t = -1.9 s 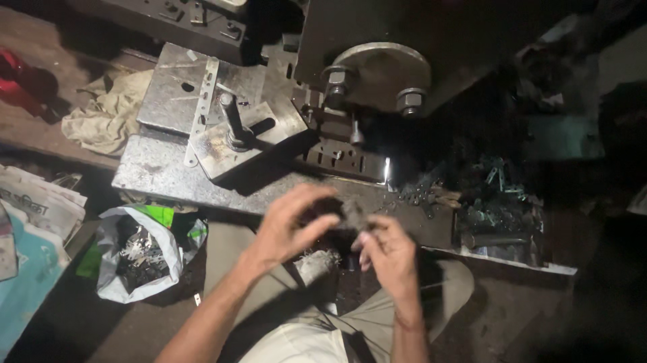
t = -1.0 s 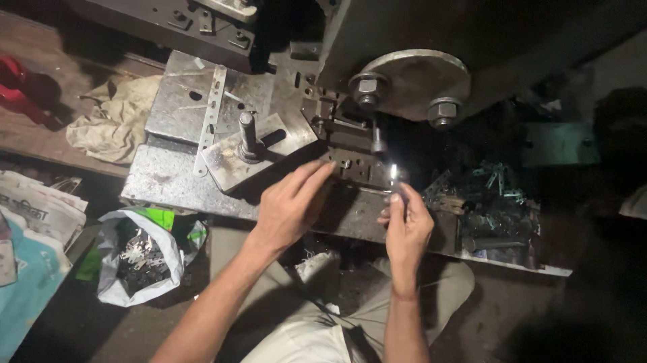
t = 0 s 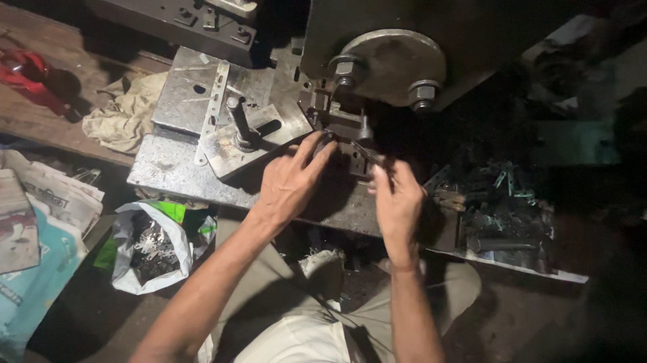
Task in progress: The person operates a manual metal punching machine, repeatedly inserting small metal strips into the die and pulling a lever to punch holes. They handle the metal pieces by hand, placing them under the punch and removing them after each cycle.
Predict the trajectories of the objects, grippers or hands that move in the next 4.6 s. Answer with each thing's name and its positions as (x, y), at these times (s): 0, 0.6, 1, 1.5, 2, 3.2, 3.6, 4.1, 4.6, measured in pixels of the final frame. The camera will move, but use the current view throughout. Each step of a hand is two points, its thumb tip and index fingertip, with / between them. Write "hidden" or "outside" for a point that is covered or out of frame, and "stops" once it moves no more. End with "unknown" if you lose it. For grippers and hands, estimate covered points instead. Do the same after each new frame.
flat dark metal strip with holes: (370, 156) (376, 185) (381, 174) (349, 123) hidden (438, 216) (419, 216) (395, 215) (369, 214)
small bent metal clip: (339, 161) (333, 171) (329, 177) hidden hidden hidden hidden hidden hidden
left hand: (309, 166)/(330, 141) (328, 170)/(340, 146) (291, 194)/(311, 173) (299, 195)/(310, 173) (320, 160)/(340, 126) (327, 156)/(336, 121) (337, 241)/(355, 214) (340, 230)/(350, 208) (367, 213)/(366, 207)
right hand: (379, 169)/(378, 162) (387, 195)/(394, 185) (393, 183)/(400, 176) (371, 135)/(376, 132) (368, 119)/(371, 123) (431, 224)/(444, 213) (443, 195)/(442, 177) (437, 194)/(437, 181) (370, 232)/(378, 210)

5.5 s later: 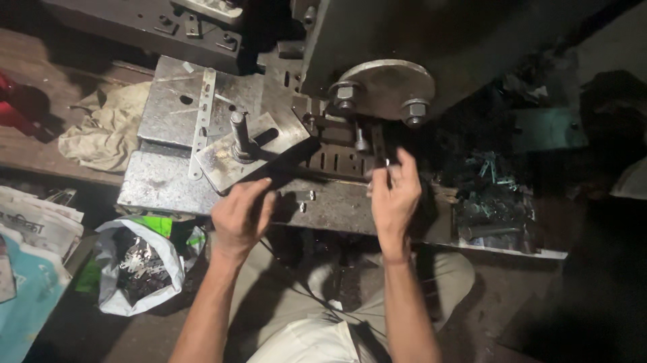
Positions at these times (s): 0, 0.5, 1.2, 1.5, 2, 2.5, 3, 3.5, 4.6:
flat dark metal strip with holes: (380, 144) (387, 130) (352, 176) (357, 160) (358, 136) (392, 164) (431, 197) hidden (375, 213)
left hand: (271, 192)/(265, 180) (271, 190)/(263, 179) (307, 192)/(298, 172) (340, 171)/(326, 146) (341, 180)/(345, 150) (335, 169)/(348, 133) (325, 173)/(341, 134) (316, 268)/(322, 246) (379, 216)/(379, 211)
right hand: (379, 166)/(389, 152) (383, 150)/(385, 141) (361, 180)/(367, 165) (374, 170)/(384, 164) (378, 133)/(384, 125) (367, 135)/(369, 139) (423, 200)/(443, 186) (426, 202)/(434, 198) (376, 227)/(382, 221)

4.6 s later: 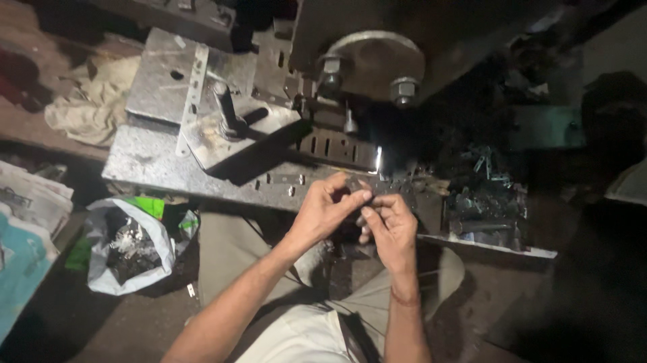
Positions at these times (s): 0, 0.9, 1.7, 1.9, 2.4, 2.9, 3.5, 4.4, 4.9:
flat dark metal strip with holes: (364, 194) (367, 129) (357, 143) (356, 139) (342, 112) hidden hidden hidden hidden
small bent metal clip: hidden hidden (329, 123) (331, 136) (331, 136) (331, 136) hidden hidden (307, 136)
left hand: (367, 194)/(368, 191) (311, 200)/(305, 171) (301, 184)/(300, 161) (313, 174)/(314, 150) (325, 175)/(328, 151) (329, 166)/(334, 130) (316, 151)/(330, 109) (262, 148)/(273, 126) (255, 197)/(269, 171)
right hand: (365, 209)/(371, 202) (356, 122)/(362, 138) (373, 159)/(373, 153) (370, 150)/(382, 145) (366, 126)/(374, 124) (354, 120)/(361, 116) (353, 119)/(356, 117) (317, 156)/(323, 146) (304, 151)/(308, 151)

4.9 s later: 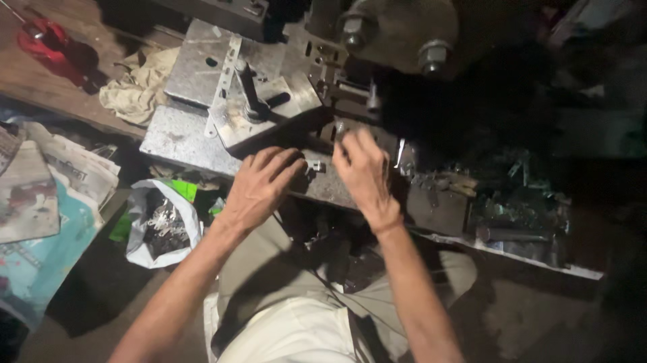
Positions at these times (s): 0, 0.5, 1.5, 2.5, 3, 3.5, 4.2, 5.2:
flat dark metal strip with holes: hidden hidden hidden (402, 110) (413, 112) (407, 121) (397, 133) (362, 176)
left hand: (285, 184)/(301, 160) (293, 181)/(298, 162) (291, 175)/(298, 157) (287, 171)/(286, 154) (285, 167)/(283, 149) (332, 147)/(338, 120) (324, 151)/(331, 121) (346, 181)/(346, 166)
right hand: (337, 143)/(341, 143) (316, 175)/(310, 161) (427, 177)/(437, 177) (397, 118)/(403, 120) (415, 115)/(419, 133) (389, 126)/(392, 130) (392, 127)/(388, 130) (376, 186)/(381, 174)

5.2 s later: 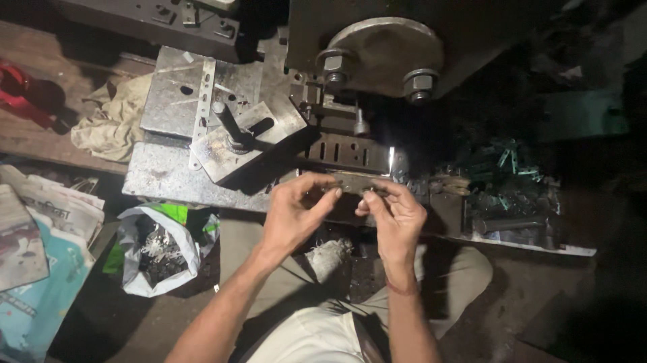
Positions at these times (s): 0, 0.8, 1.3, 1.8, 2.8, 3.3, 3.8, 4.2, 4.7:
flat dark metal strip with holes: (354, 186) hidden hidden (450, 210) (430, 216) (419, 260) (419, 261) (418, 248) (392, 247)
thin metal rod: hidden hidden hidden hidden (393, 201) (381, 192) (371, 185) (282, 144) (136, 76)
left hand: (338, 193)/(336, 177) (332, 160)/(344, 124) (327, 157)/(344, 112) (324, 185)/(338, 153) (341, 232)/(348, 216) (371, 218)/(379, 199) (353, 197)/(369, 179) (323, 245)/(312, 222) (130, 98)/(115, 96)
right hand: (369, 194)/(373, 181) (379, 117)/(378, 113) (373, 115)/(371, 110) (446, 218)/(459, 209) (427, 222)/(434, 216) (418, 265)/(419, 262) (415, 268)/(418, 263) (409, 259)/(414, 252) (386, 252)/(391, 245)

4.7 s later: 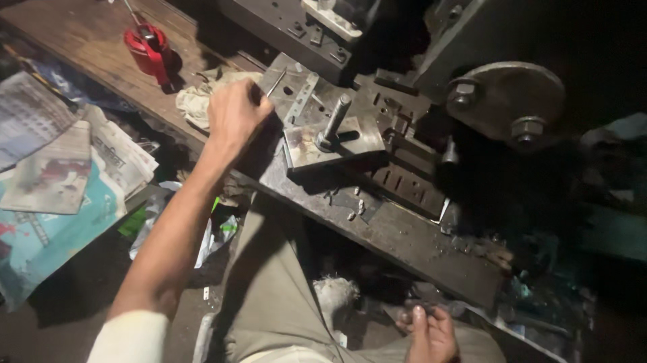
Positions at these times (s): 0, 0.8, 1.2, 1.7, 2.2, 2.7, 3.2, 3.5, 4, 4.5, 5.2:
flat dark metal strip with holes: (425, 309) (455, 174) (458, 166) (442, 164) (428, 162) (419, 168) (405, 208) (423, 194) hidden hidden (451, 213)
thin metal rod: (275, 84) (286, 98) stops
left hand: (266, 97)/(255, 92) (387, 272)/(393, 256) (352, 271)/(360, 260) (355, 268)/(365, 260) (354, 273)/(363, 266) (358, 275)/(367, 267) (386, 205)/(384, 185) (398, 191)/(396, 174) (407, 204)/(418, 181) (396, 192)/(412, 171) (398, 189)/(407, 172)
right hand: (418, 311)/(424, 306) (453, 191)/(463, 185) (452, 171)/(460, 173) (444, 167)/(448, 177) (447, 182)/(451, 184) (433, 180)/(434, 177) (422, 222)/(434, 213) (438, 209)/(450, 207) (441, 176)/(457, 175) (437, 162)/(440, 162) (451, 208)/(453, 212)

